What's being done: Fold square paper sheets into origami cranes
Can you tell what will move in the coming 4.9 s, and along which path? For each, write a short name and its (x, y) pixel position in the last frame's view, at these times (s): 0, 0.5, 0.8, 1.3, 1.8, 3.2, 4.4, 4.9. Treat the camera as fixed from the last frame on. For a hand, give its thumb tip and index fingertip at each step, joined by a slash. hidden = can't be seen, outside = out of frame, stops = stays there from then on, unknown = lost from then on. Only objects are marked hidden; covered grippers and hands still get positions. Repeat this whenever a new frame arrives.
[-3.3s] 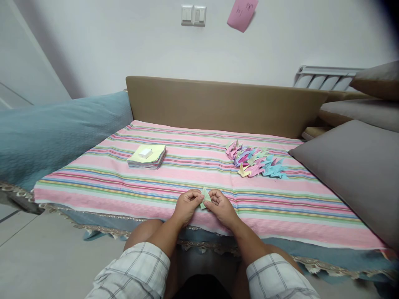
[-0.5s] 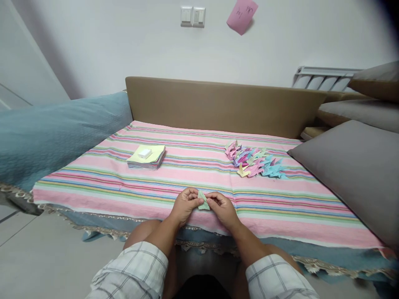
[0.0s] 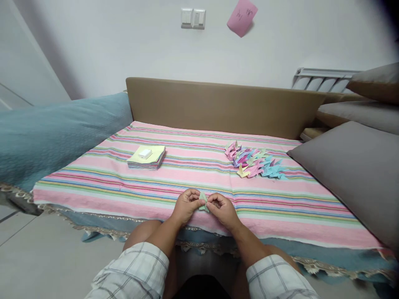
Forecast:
left hand: (207, 202)/(199, 195) (208, 202)/(202, 197) (206, 199)/(200, 198) (204, 197)/(196, 193) (203, 197)/(199, 198) (205, 203)/(201, 198) (209, 210)/(205, 202) (209, 205)/(206, 203)

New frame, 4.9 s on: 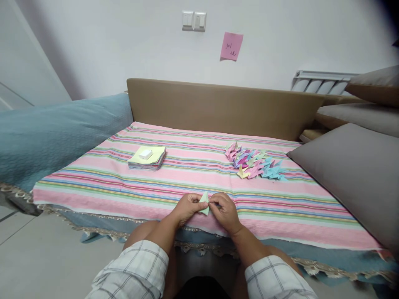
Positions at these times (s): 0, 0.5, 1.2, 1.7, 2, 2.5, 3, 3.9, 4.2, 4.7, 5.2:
light green origami crane: (204, 203) (202, 200) (199, 198) (206, 195) (206, 194) (206, 200) (206, 200) (206, 198) stops
left hand: (209, 206)/(207, 204) (208, 203)/(204, 201) (205, 200)/(204, 199) (205, 201)/(202, 195) (205, 200)/(198, 196) (204, 201)/(197, 199) (204, 200)/(198, 198) (205, 199)/(202, 200) (209, 204)/(202, 199) (204, 196)/(205, 199) (205, 198)/(207, 198)
right hand: (211, 202)/(208, 203) (210, 203)/(207, 202) (203, 205)/(204, 199) (205, 200)/(205, 201) (206, 199)/(207, 201) (205, 206)/(205, 200) (210, 203)/(207, 199) (209, 201)/(207, 201) (208, 202)/(205, 200) (210, 200)/(208, 199) (212, 197)/(212, 193)

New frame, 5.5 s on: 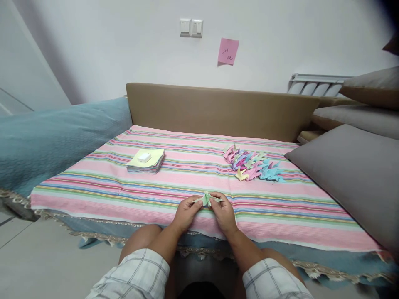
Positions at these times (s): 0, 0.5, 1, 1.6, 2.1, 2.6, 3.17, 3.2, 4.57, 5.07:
light green origami crane: (206, 200) (205, 202) (205, 202) (203, 203) (203, 200) (203, 198) (206, 193) (206, 192) (294, 173) (286, 172)
left hand: (203, 201)/(205, 202) (204, 202)/(204, 206) (203, 201)/(201, 206) (202, 199)/(205, 200) (198, 193)/(205, 196) (197, 192)/(205, 193) (197, 193)/(198, 196) (197, 194)/(198, 196) (201, 192)/(204, 197) (202, 192)/(204, 197)
right hand: (210, 198)/(209, 195) (208, 200)/(206, 202) (207, 198)/(204, 204) (205, 199)/(203, 205) (209, 194)/(208, 201) (210, 192)/(208, 199) (223, 189)/(221, 189) (223, 189)/(221, 191) (300, 175)/(295, 177) (292, 174)/(287, 177)

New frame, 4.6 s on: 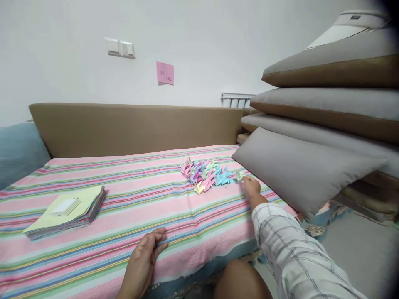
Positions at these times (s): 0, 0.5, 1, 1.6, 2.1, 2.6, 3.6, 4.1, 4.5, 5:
light green origami crane: (240, 176) (235, 176) (234, 182) stops
pale yellow square paper sheet: (69, 207) (69, 207) (69, 207) (69, 207) (77, 208) (72, 209) (100, 187) (163, 231) (163, 241) (164, 229)
left hand: (154, 235)/(160, 238) (155, 234)/(161, 237) (157, 234)/(161, 238) (80, 220)/(79, 220) (76, 218)/(76, 216) (79, 218)/(77, 217) (90, 193)/(98, 187) (158, 253)/(168, 239) (145, 253)/(150, 244) (148, 241)/(142, 249)
right hand: (244, 177)/(242, 179) (240, 177)/(238, 181) (242, 178)/(241, 177) (183, 218)/(184, 215) (180, 219)/(181, 217) (178, 220)/(180, 218) (177, 219)/(178, 216) (185, 228)/(178, 226) (182, 236)/(178, 232) (183, 228)/(187, 234)

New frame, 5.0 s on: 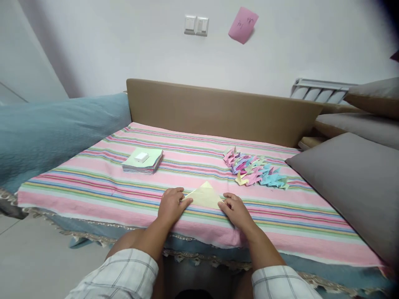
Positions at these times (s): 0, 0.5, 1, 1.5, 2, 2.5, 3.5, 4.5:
left hand: (190, 200)/(185, 203) (203, 216)/(207, 206) (206, 217)/(205, 201) (200, 212)/(203, 211) (196, 207)/(197, 198) (196, 208)/(201, 198) (203, 216)/(201, 209) (199, 207)/(195, 209)
right hand: (220, 203)/(222, 210) (219, 204)/(220, 198) (214, 207)/(215, 199) (214, 212)/(214, 207) (212, 204)/(216, 208) (211, 204)/(217, 209) (215, 215)/(208, 212) (207, 204)/(211, 210)

